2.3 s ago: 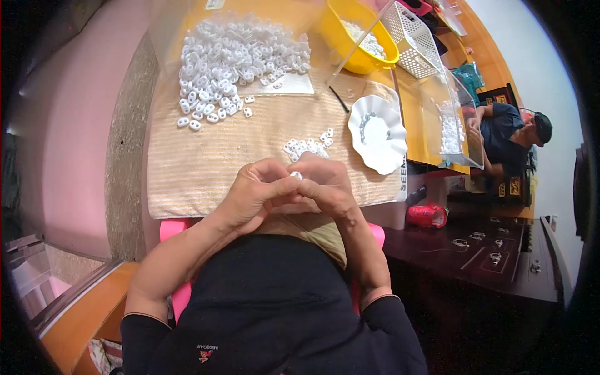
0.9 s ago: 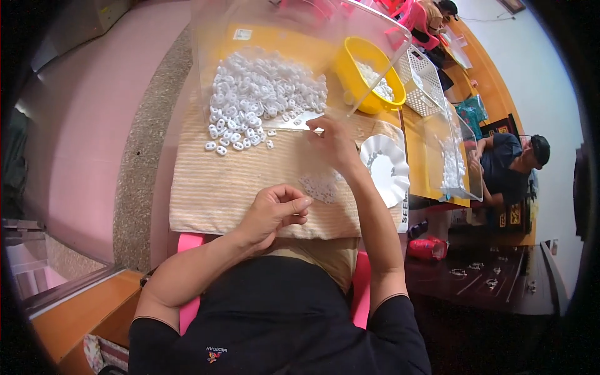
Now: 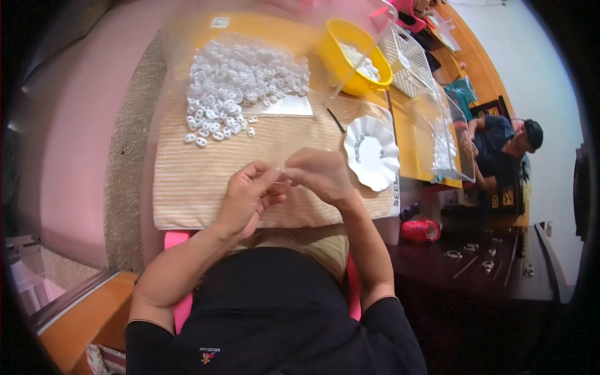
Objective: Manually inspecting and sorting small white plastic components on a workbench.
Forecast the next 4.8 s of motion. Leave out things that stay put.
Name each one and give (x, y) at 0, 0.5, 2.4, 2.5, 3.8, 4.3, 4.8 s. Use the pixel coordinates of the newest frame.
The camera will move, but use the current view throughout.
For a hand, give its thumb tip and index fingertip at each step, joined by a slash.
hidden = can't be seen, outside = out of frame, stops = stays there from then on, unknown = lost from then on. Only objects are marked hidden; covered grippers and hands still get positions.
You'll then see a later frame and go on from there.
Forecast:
small white plastic insert: (283, 172) (298, 191) stops
left hand: (277, 171)/(278, 173) (289, 190)/(288, 185) (293, 194)/(299, 187) stops
right hand: (290, 174)/(290, 168) (294, 198)/(292, 187) (367, 166)/(366, 160) (367, 166)/(366, 160) (364, 154)/(364, 149) (339, 174)/(338, 169) (305, 188)/(302, 184)

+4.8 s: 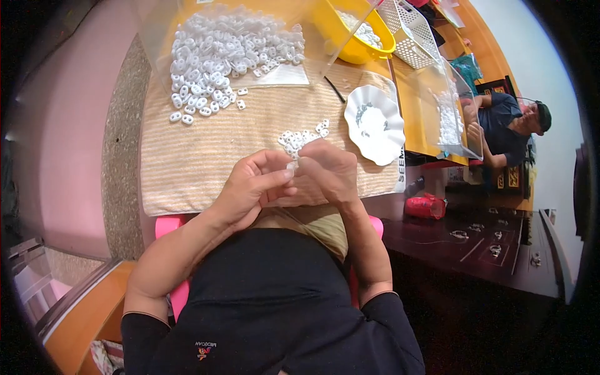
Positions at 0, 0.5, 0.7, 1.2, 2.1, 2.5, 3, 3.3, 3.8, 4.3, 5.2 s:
small white plastic insert: (292, 167) (288, 164) (287, 163) (287, 163) (287, 164) (287, 165) (290, 165) (288, 163) (289, 165) (291, 166) (283, 156)
left hand: (289, 171)/(291, 163) (284, 167)/(285, 159) (284, 167)/(285, 160) (284, 166)/(284, 160) (284, 168)/(284, 160) (285, 170)/(284, 163) (287, 171)/(288, 165) (284, 168)/(286, 162) (284, 169)/(285, 163) (286, 168)/(286, 162) (278, 161)/(280, 154)
right hand: (303, 163)/(300, 158) (298, 164)/(295, 160) (297, 165)/(294, 161) (297, 166)/(294, 164) (296, 165)/(293, 165) (295, 165)/(291, 166) (296, 166)/(292, 171) (298, 164)/(292, 163) (302, 167)/(295, 162) (302, 164)/(295, 160) (281, 117)/(279, 112)

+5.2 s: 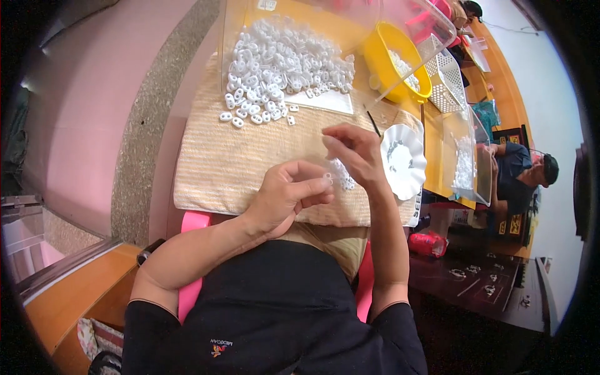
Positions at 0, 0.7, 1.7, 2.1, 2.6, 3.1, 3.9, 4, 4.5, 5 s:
left hand: (322, 181)/(324, 175) (324, 181)/(326, 174) (325, 184)/(327, 176) (330, 192)/(331, 183) (328, 189)/(330, 181) (325, 185)/(326, 179) (321, 181)/(322, 173) stops
right hand: (328, 140)/(324, 135) (290, 108)/(294, 103) (283, 123)/(284, 117) (261, 123)/(266, 121) (314, 141)/(312, 131) (329, 146)/(326, 140) (324, 146)/(320, 138) (326, 151)/(322, 136) (340, 174)/(337, 160) (333, 181)/(330, 164)

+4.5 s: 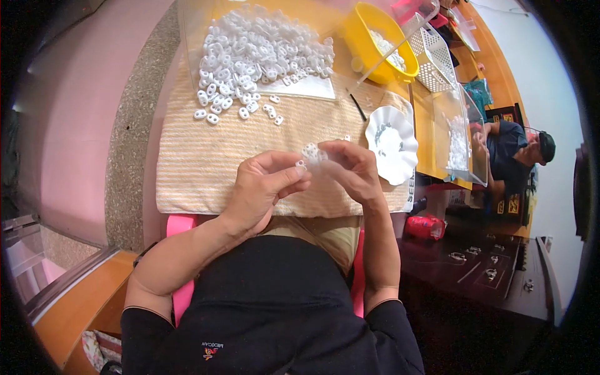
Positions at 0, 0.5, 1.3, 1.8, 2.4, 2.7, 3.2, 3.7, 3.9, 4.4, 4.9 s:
small white plastic insert: (301, 165) (301, 168) (300, 169) (301, 170) (301, 170) (302, 170) (304, 171) (305, 172) (304, 172) (308, 175) (312, 183)
white oval two-hole plastic shell: (322, 157) (315, 164) (315, 166) (313, 167) (311, 168) (310, 169) (310, 170) (312, 171) (311, 172) (314, 174) (317, 183)
left hand: (299, 169)/(301, 161) (299, 172)/(300, 162) (301, 172)/(301, 166) (302, 172)/(302, 168) (300, 175)/(301, 168) (301, 174)/(303, 168) (303, 175)/(305, 168) (304, 175)/(306, 170) (304, 176)/(305, 171) (307, 179)/(306, 173) (311, 188)/(305, 185)
right hand: (324, 163)/(319, 149) (316, 171)/(313, 153) (316, 174)/(312, 158) (314, 176)/(310, 159) (313, 177)/(308, 162) (311, 177)/(308, 163) (311, 177)/(307, 161) (314, 179)/(308, 162) (313, 179)/(307, 164) (315, 183)/(310, 168) (317, 193)/(311, 176)

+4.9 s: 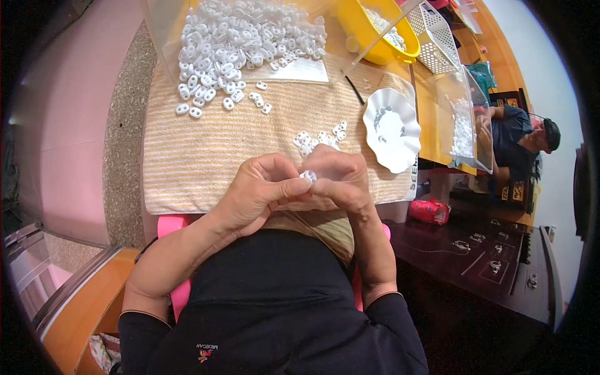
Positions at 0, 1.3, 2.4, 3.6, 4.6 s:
white oval two-hole plastic shell: (309, 176) (425, 93) hidden hidden hidden
left hand: (303, 182)/(296, 179) (300, 169)/(300, 168) (300, 169)/(297, 169) (299, 168)/(295, 167) (307, 182)/(308, 177)
right hand: (310, 187)/(303, 168) (422, 95)/(424, 87) (387, 127)/(388, 119) (351, 142)/(350, 140) (318, 187)/(318, 180)

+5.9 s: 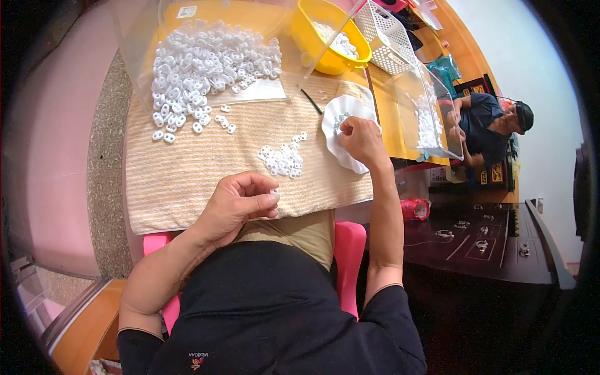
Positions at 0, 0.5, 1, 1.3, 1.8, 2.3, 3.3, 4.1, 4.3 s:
small white plastic insert: (274, 192) (271, 183) (271, 183) (272, 183) (272, 183) (271, 185) (273, 185) (270, 179) (269, 179)
left hand: (273, 198)/(275, 188) (270, 188)/(270, 183) (268, 186)/(272, 179) (267, 187)/(272, 179) (267, 187)/(271, 179) (268, 190)/(271, 182) (270, 187)/(273, 180) (267, 182)/(269, 176) (266, 182)/(269, 175)
right hand: (347, 134)/(345, 130) (323, 160)/(322, 156) (286, 183)/(282, 181) (284, 184)/(280, 182) (279, 186)/(279, 182) (277, 186)/(277, 185) (282, 184)/(280, 183) (242, 95)/(240, 87) (230, 89)/(229, 78)

